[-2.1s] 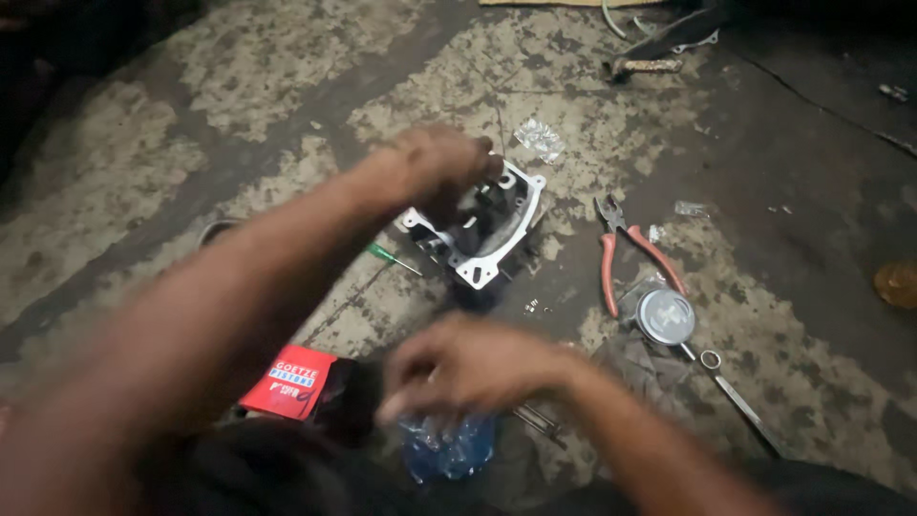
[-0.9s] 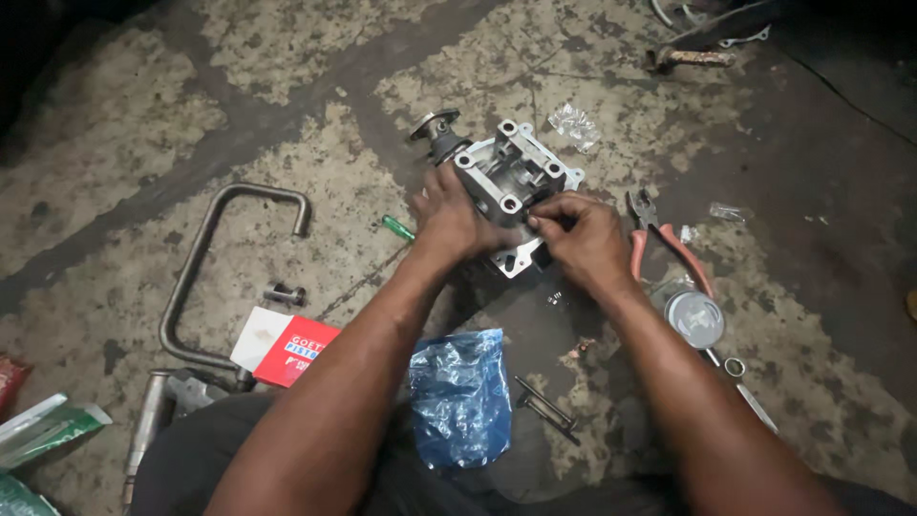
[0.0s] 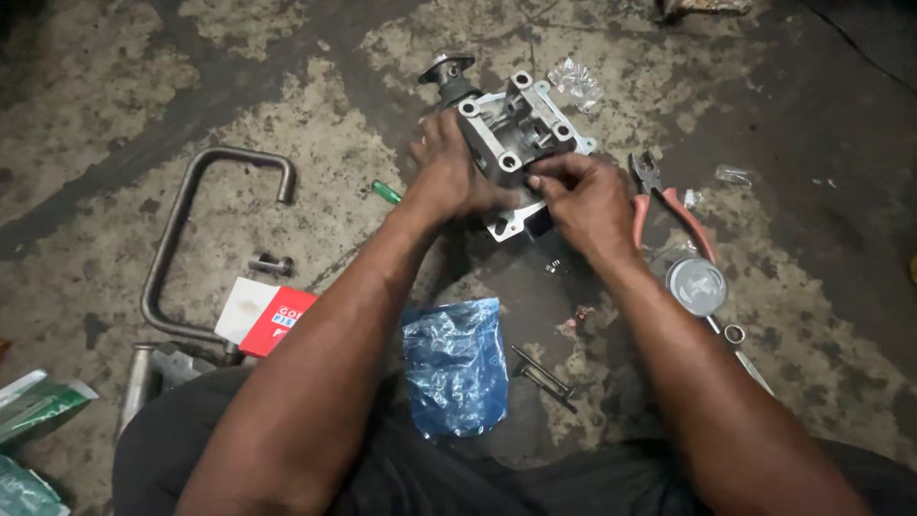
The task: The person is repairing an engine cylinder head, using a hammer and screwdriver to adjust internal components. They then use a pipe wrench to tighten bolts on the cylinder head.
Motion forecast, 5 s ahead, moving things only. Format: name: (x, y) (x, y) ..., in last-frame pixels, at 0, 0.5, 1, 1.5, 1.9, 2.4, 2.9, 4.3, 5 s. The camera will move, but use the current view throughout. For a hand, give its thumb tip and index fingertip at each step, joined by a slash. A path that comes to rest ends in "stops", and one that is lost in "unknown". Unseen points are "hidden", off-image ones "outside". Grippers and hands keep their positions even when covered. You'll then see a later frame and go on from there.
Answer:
metal engine cylinder head: (516, 151) (519, 144) (512, 149) (525, 150) (527, 150) (522, 146) (525, 145) (530, 142) (540, 154)
left hand: (515, 204)/(444, 108) (511, 201)/(453, 97) (508, 203)/(459, 101) (511, 198)/(467, 102) (512, 199)/(465, 104) (511, 199)/(475, 101) (513, 195)/(460, 101) (537, 185)/(454, 98) (523, 203)/(495, 92)
right hand: (534, 183)/(540, 173) (532, 177)/(583, 146) (523, 182)/(572, 148) (543, 172)/(588, 144) (530, 181)/(593, 159) (532, 180)/(608, 147) (534, 173)/(601, 142) (537, 177)/(608, 137) (522, 300)/(551, 250)

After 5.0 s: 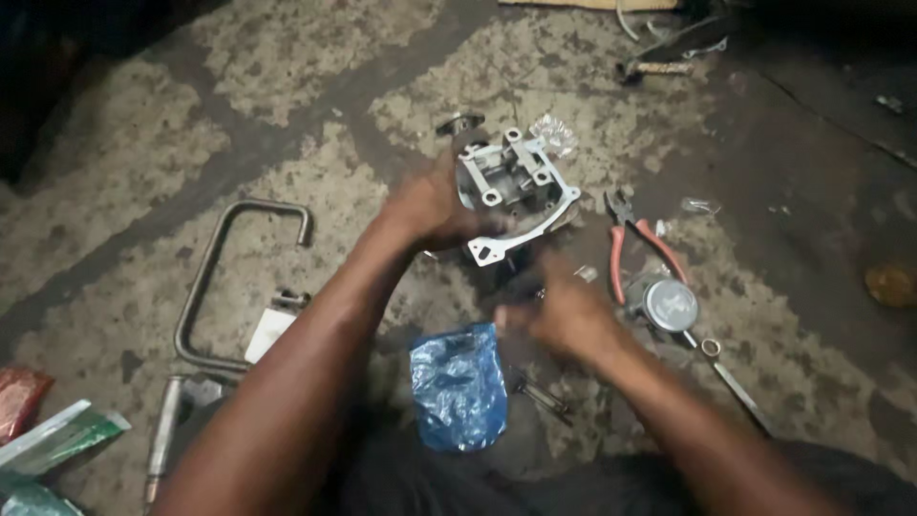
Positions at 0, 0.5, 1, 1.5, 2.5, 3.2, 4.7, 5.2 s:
metal engine cylinder head: (509, 191) (501, 182) (480, 173) (480, 173) (504, 182) (518, 203) (489, 196) (483, 176)
grey cloth rag: hidden (624, 395) (572, 170) (562, 200) (452, 423) (452, 423) (452, 423) (434, 423)
left hand: (498, 233)/(469, 142) (511, 193)/(497, 198) (600, 160)/(591, 130) (580, 208)/(592, 181) (505, 211)/(453, 137) (463, 176)/(476, 189) (468, 225)/(434, 166) (461, 201)/(441, 144)
right hand: (503, 320)/(527, 274) (619, 389)/(618, 335) (597, 258)/(599, 166) (536, 205)/(569, 121) (533, 388)/(531, 380) (578, 221)/(600, 136) (532, 198)/(548, 151) (466, 451)/(435, 412)

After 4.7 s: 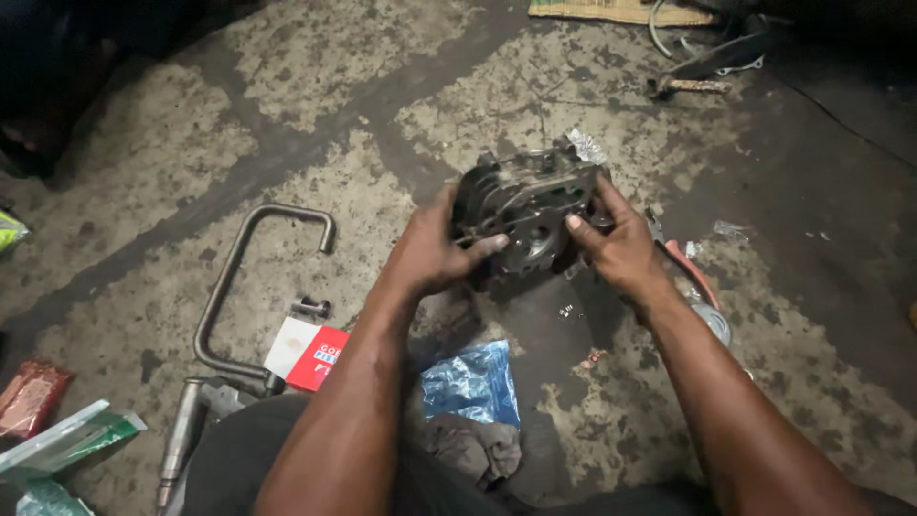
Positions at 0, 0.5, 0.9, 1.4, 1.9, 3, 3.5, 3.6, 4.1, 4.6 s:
metal engine cylinder head: (526, 215) (520, 194) (519, 183) (515, 193) (515, 197) (502, 175) (497, 167) stops
grey cloth rag: (473, 447) (460, 441) (546, 295) (461, 423) (468, 409) stops
steel engine valve: hidden hidden hidden hidden (479, 387) (540, 193) (518, 182) (517, 183) (509, 185) (501, 189)
left hand: (501, 242)/(469, 181) (495, 217)/(476, 160) (492, 222)/(481, 171) (492, 219)/(481, 170) (493, 224)/(479, 173) (465, 173)/(450, 169) (459, 167)/(452, 163) stops
right hand: (567, 216)/(585, 169) (492, 473)/(461, 430) (556, 243)/(553, 222) (490, 428)/(453, 372) (490, 374)/(470, 317) (572, 187)/(597, 173) (529, 186)/(549, 185) (532, 185)/(552, 184) (513, 188)/(530, 181) (512, 187)/(531, 180)

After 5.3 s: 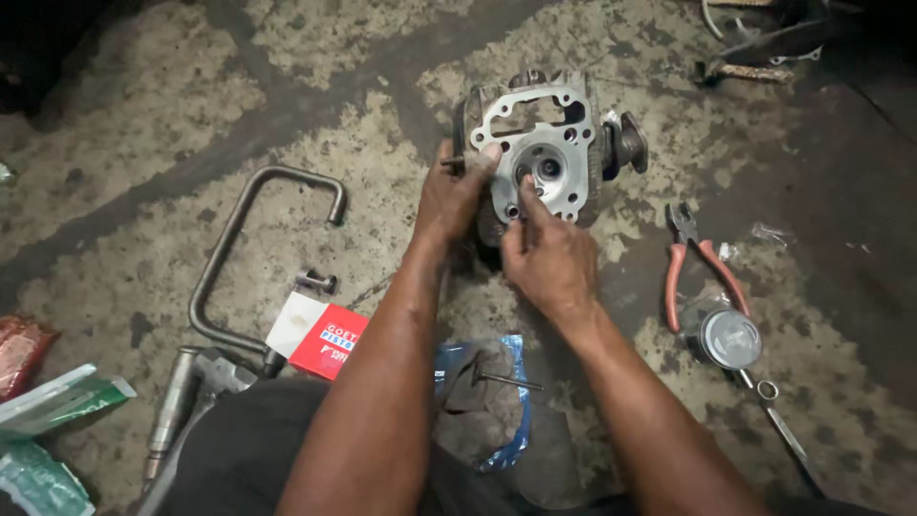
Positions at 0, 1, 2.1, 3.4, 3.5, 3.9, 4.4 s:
left hand: (496, 153)/(478, 154) (510, 149)/(474, 161) (520, 162)/(487, 169) (521, 160)/(478, 160) (520, 158)/(476, 156) (514, 153)/(464, 152) (511, 155)/(457, 149)
right hand: (513, 225)/(525, 175) (518, 220)/(562, 156) (536, 183)/(549, 163) (557, 177)/(583, 163) (553, 180)/(579, 172) (539, 201)/(564, 166) (516, 226)/(538, 179)

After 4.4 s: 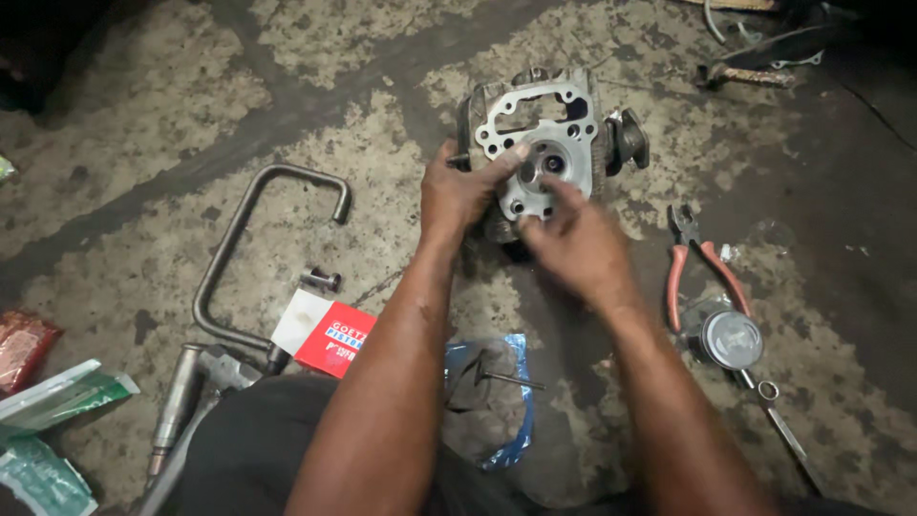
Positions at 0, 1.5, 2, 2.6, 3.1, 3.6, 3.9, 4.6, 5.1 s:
metal engine cylinder head: (539, 153) (542, 149) (541, 153) (554, 153) (564, 158) (568, 160) (577, 158) (567, 160) (583, 135)
steel engine valve: (510, 378) (581, 294) (591, 164) (574, 172) (578, 180) (583, 187) (585, 188) hidden hidden
left hand: (520, 153)/(465, 147) (531, 155)/(458, 150) (535, 163)/(483, 173) (547, 169)/(463, 151) (549, 166)/(495, 141) (556, 171)/(503, 132) (563, 175)/(516, 137) (545, 184)/(505, 133) (531, 193)/(521, 115)
right hand: (523, 225)/(545, 178) (564, 321)/(547, 300) (597, 173)/(610, 154) (568, 186)/(581, 158) (585, 188)/(592, 183) (588, 202)/(659, 156) (585, 196)/(683, 138) (575, 193)/(691, 121) (737, 150)/(723, 128)

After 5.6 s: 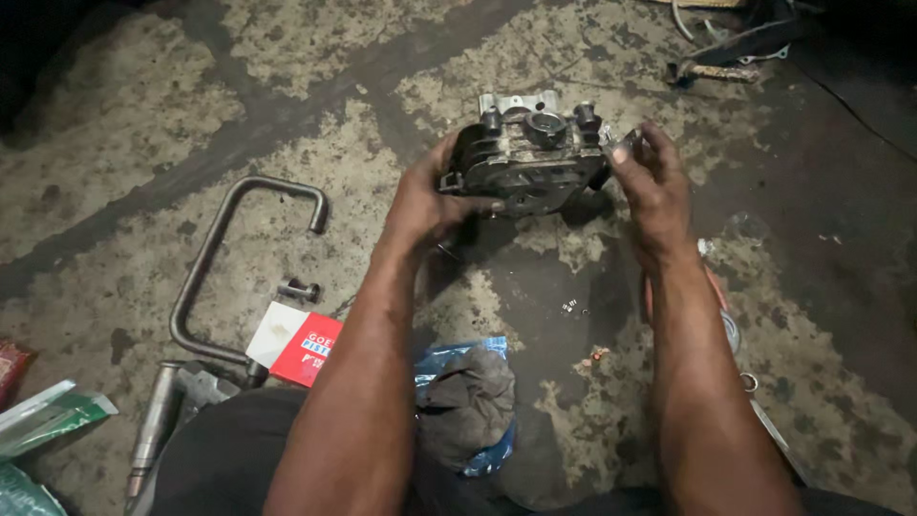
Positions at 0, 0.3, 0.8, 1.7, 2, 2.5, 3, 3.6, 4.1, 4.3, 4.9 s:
metal engine cylinder head: (533, 158) (539, 164) (543, 172) (535, 173) (523, 181) (538, 180) stops
grey cloth rag: (467, 404) (467, 404) (467, 404) (467, 404) (467, 404) (467, 404) (563, 292) (673, 190) (602, 183) (631, 195) (665, 205)
left hand: (499, 210)/(478, 129) (440, 184)/(435, 161) (452, 155)/(481, 171) (478, 166)/(453, 135) (462, 166)/(446, 136) (472, 132)/(461, 133) (544, 146)/(545, 135) (673, 238)/(688, 171) (588, 145)/(597, 148) (635, 207)/(624, 187) (666, 174)/(723, 181)
right hand: (621, 156)/(643, 126) (617, 150)/(642, 147) (616, 177)/(626, 156) (625, 183)/(622, 177) (617, 187)/(612, 178) (514, 321)/(510, 267) (598, 292)/(571, 279) (720, 147)/(627, 160) (632, 203)/(653, 159) (619, 197)/(664, 148) (745, 146)/(692, 169)

